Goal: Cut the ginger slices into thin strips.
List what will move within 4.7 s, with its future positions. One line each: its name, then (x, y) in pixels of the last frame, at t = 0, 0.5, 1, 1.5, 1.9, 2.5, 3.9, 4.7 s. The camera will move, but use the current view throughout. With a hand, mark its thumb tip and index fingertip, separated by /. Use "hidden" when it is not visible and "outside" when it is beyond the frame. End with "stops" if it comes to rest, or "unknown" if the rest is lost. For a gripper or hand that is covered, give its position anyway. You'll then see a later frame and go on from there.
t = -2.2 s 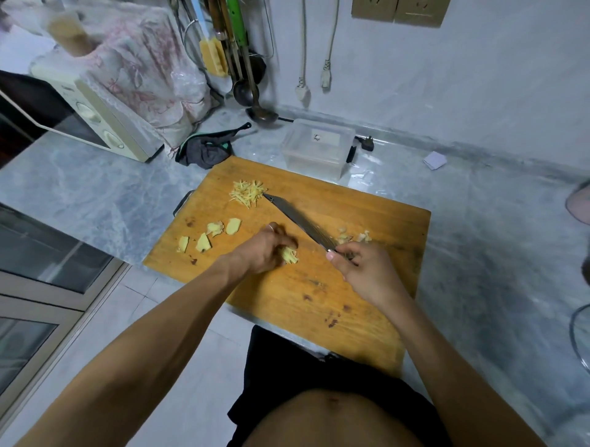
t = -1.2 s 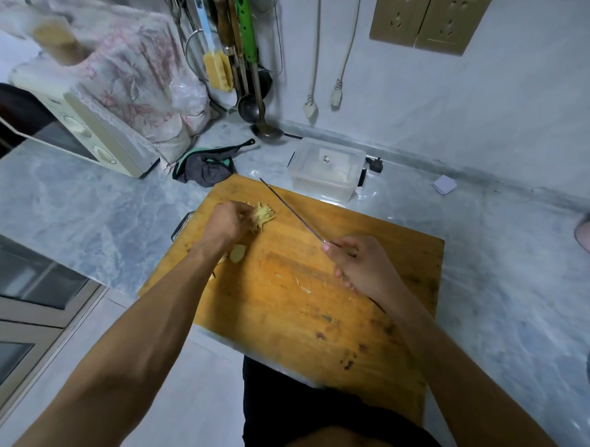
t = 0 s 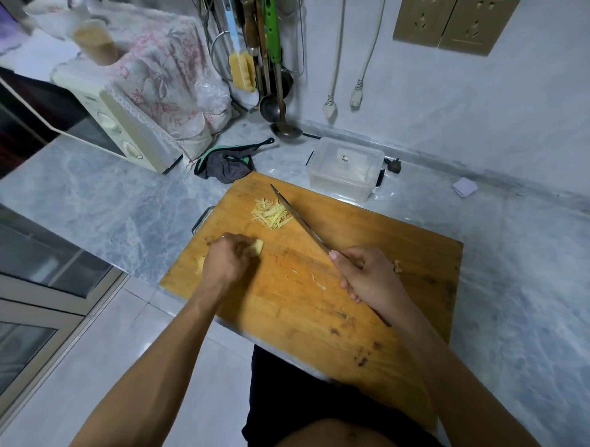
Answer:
kitchen cleaver: (310, 230) (294, 241) (295, 248) (301, 246) (311, 247) (305, 254) (325, 267) (319, 283)
small oval ginger slice: hidden (238, 249) (250, 279) stops
broad irregular ginger slice: (239, 252) (239, 252) (239, 252) (245, 246) (296, 286) (297, 295) (297, 300) (309, 303)
narrow angular ginger slice: (200, 265) (200, 265) (200, 265) (200, 265) (200, 265) (205, 262) (289, 290) (302, 294)
left hand: (247, 245)/(253, 239) (236, 253)/(234, 251) (245, 278)/(243, 281) (240, 247)/(241, 247) (300, 288)/(295, 293) (203, 269)/(201, 265) (293, 294)/(290, 306) (303, 295)/(304, 308)
right hand: (332, 250)/(329, 259) (315, 260)/(314, 280) (318, 268)/(311, 277) (323, 268)/(317, 277) (333, 272)/(328, 281) (328, 277)/(322, 282) (349, 288)/(344, 289) (347, 306)/(339, 307)

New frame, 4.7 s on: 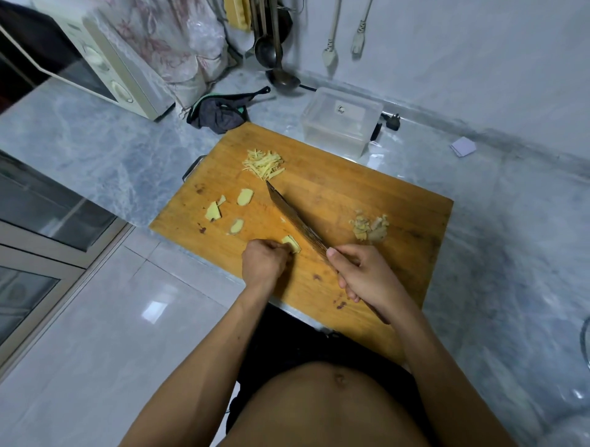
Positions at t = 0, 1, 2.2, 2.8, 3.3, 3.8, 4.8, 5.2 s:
kitchen cleaver: (302, 226) (303, 229) (291, 241) (287, 241) (287, 240) (287, 242) (283, 238) (281, 236)
left hand: (289, 243)/(289, 254) (288, 253)/(291, 245) (289, 265)/(298, 250) stops
right hand: (328, 247)/(321, 250) (330, 248)/(349, 274) (323, 262)/(328, 277) (320, 266)/(316, 268) (321, 264)/(319, 275) (319, 267)/(316, 265) (316, 263)/(315, 273) (312, 261)/(311, 271)

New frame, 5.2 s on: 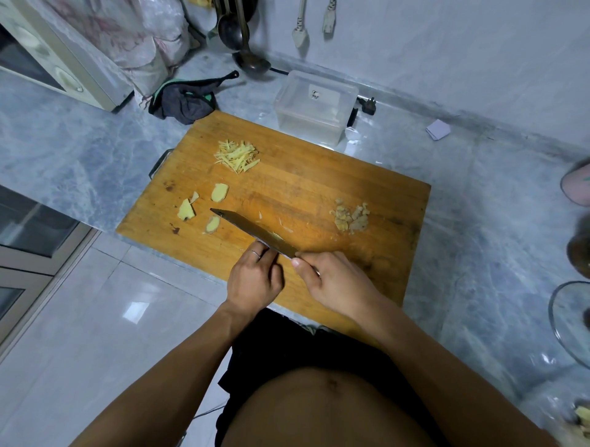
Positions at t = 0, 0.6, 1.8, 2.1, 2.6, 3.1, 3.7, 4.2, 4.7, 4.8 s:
right hand: (294, 258)/(294, 268) (296, 255)/(309, 276) (294, 254)/(308, 277) (291, 255)/(308, 276) (293, 258)/(311, 281) (295, 261)/(302, 278) (289, 260)/(293, 270) (294, 264)/(315, 286) (289, 263)/(293, 276) (290, 264)/(309, 286)

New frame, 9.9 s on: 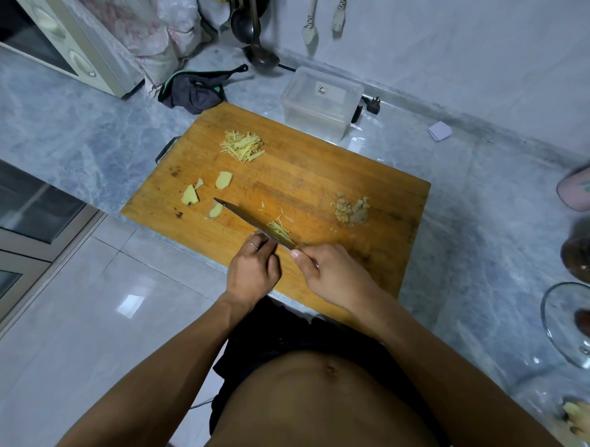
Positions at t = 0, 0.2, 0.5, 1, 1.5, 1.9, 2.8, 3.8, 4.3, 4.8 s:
right hand: (294, 251)/(315, 272) (288, 249)/(292, 261) (296, 252)/(313, 275) (296, 258)/(308, 275) (297, 256)/(311, 277) (290, 250)/(306, 272) (292, 243)/(313, 268) (291, 239)/(316, 262) (299, 245)/(320, 268) (294, 245)/(318, 267)

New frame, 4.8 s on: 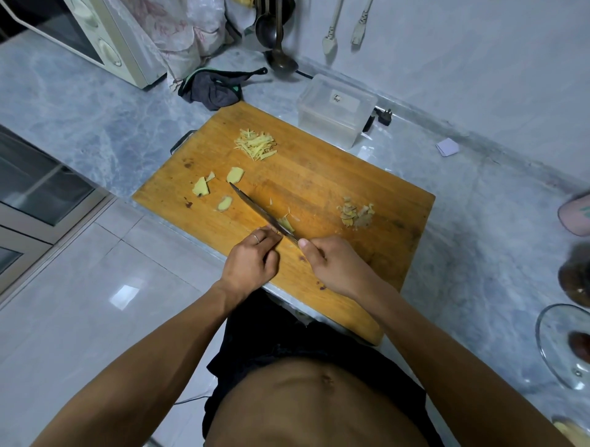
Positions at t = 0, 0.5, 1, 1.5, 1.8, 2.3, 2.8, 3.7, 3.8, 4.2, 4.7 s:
kitchen cleaver: (268, 218) (272, 217) (267, 216) (285, 214) (289, 243) (285, 245) (317, 201) (312, 174) (309, 166) (300, 127) (303, 143)
small bunch of ginger strips: (285, 224) (285, 224) (285, 224) (285, 224) (285, 225) (285, 226) (286, 227) (274, 217) (264, 201) (259, 143) hidden
left hand: (271, 249)/(280, 239) (271, 250)/(279, 240) (271, 248)/(280, 240) (237, 222)/(245, 211) (260, 214)/(266, 203) (288, 208)/(290, 209) (272, 218)/(271, 215) (273, 220)/(274, 215) (265, 207)/(265, 203) (256, 151)/(252, 143) (262, 169)/(270, 165)
right hand: (299, 242)/(321, 264) (308, 239)/(327, 262) (298, 239)/(315, 265) (317, 240)/(318, 238) (313, 267)/(322, 247) (314, 283)/(323, 254) (341, 233)/(343, 231) (333, 205)/(331, 214) (332, 196)/(331, 208) (324, 152)/(322, 166) (324, 170)/(321, 184)

